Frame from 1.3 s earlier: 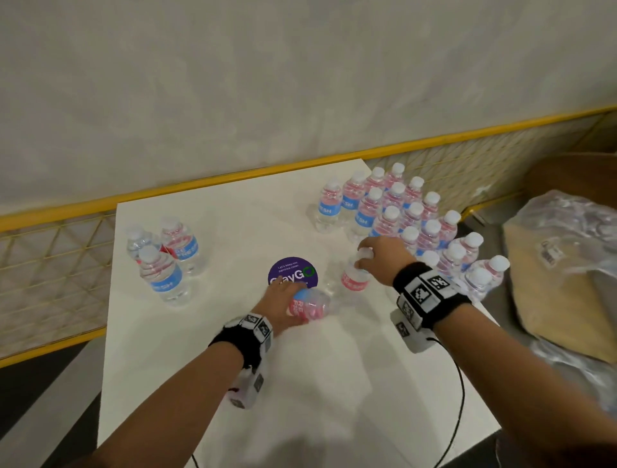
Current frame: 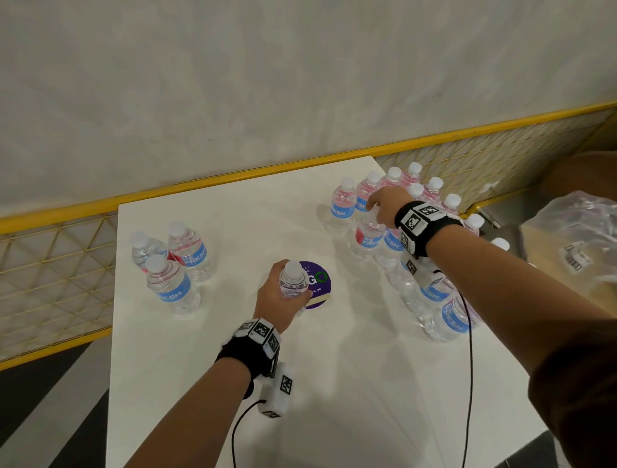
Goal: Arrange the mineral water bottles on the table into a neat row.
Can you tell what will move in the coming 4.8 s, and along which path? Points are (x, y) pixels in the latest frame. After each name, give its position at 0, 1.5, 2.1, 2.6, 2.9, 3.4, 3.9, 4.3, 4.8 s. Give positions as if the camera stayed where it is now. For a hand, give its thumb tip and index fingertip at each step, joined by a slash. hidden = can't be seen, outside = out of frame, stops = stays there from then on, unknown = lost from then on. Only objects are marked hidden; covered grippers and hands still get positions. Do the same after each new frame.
small water bottle with blue and pink label: (368, 233) (360, 220) stops
small water bottle with blue and pink label: (294, 284) (299, 293) (374, 261) (380, 248) (378, 246) stops
small water bottle with blue and pink label: (172, 284) (161, 273) (304, 300) (302, 299) (300, 299) (296, 296) (369, 294) (401, 278) (400, 274)
small water bottle with blue and pink label: (190, 251) (190, 251) (190, 251) (190, 251) (190, 251) (190, 251) (202, 250) (310, 293) (340, 302)
left hand: (311, 292)/(294, 265) (182, 264)/(151, 263) (320, 300)/(312, 285) (317, 301)/(309, 285) (314, 300)/(307, 284) (247, 267)/(243, 242) (202, 237)/(188, 225) (307, 277)/(309, 264) (334, 289)/(322, 259)
right hand: (383, 213)/(370, 205) (303, 276)/(302, 267) (373, 247)/(375, 229) (391, 233)/(382, 224) (387, 229)/(382, 221) (284, 297)/(281, 268) (368, 280)/(369, 265) (412, 261)/(405, 250) (411, 258)/(400, 248)

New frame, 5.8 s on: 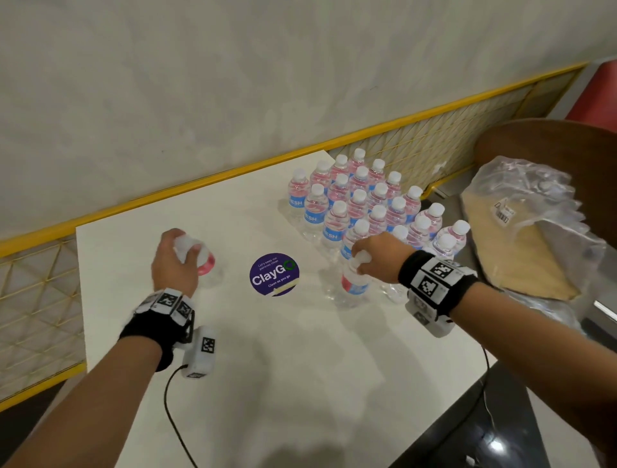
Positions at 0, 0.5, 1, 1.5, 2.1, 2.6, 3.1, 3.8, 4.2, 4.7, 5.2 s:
small water bottle with blue and pink label: (355, 277) (383, 268) (395, 265) (387, 274) (388, 272) hidden hidden hidden hidden hidden hidden
small water bottle with blue and pink label: (196, 258) (356, 301) (412, 313) (430, 309) (431, 304) (436, 306) (429, 303) (432, 300) (438, 297) stops
left hand: (196, 244)/(185, 235) (358, 293)/(355, 274) (409, 264)/(387, 243) (391, 258)/(390, 249) (392, 258)/(394, 243) (439, 264)/(412, 265) (416, 286)/(414, 272) (418, 286)/(412, 273) (428, 275)/(417, 258) (422, 290)/(409, 273) (417, 289)/(408, 275)
right hand: (357, 267)/(352, 254) (392, 258)/(387, 236) (410, 312)/(404, 276) (417, 296)/(406, 274) (408, 285)/(415, 272) (442, 261)/(452, 271) (454, 265)/(444, 250) (432, 258)/(418, 242) (442, 249)/(441, 233) (459, 219)/(461, 206) (471, 231)/(454, 220)

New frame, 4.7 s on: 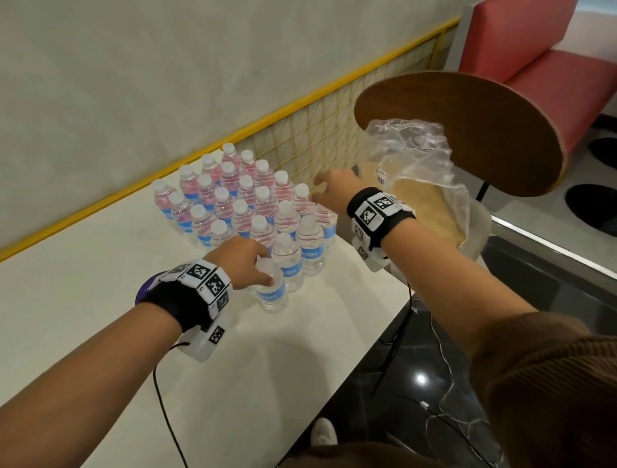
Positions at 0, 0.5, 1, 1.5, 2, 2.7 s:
right hand: (310, 197)/(317, 182) (331, 205)/(318, 197) (320, 242)/(329, 223) (309, 252)/(321, 256) (312, 241)/(321, 232) (282, 245)/(276, 230)

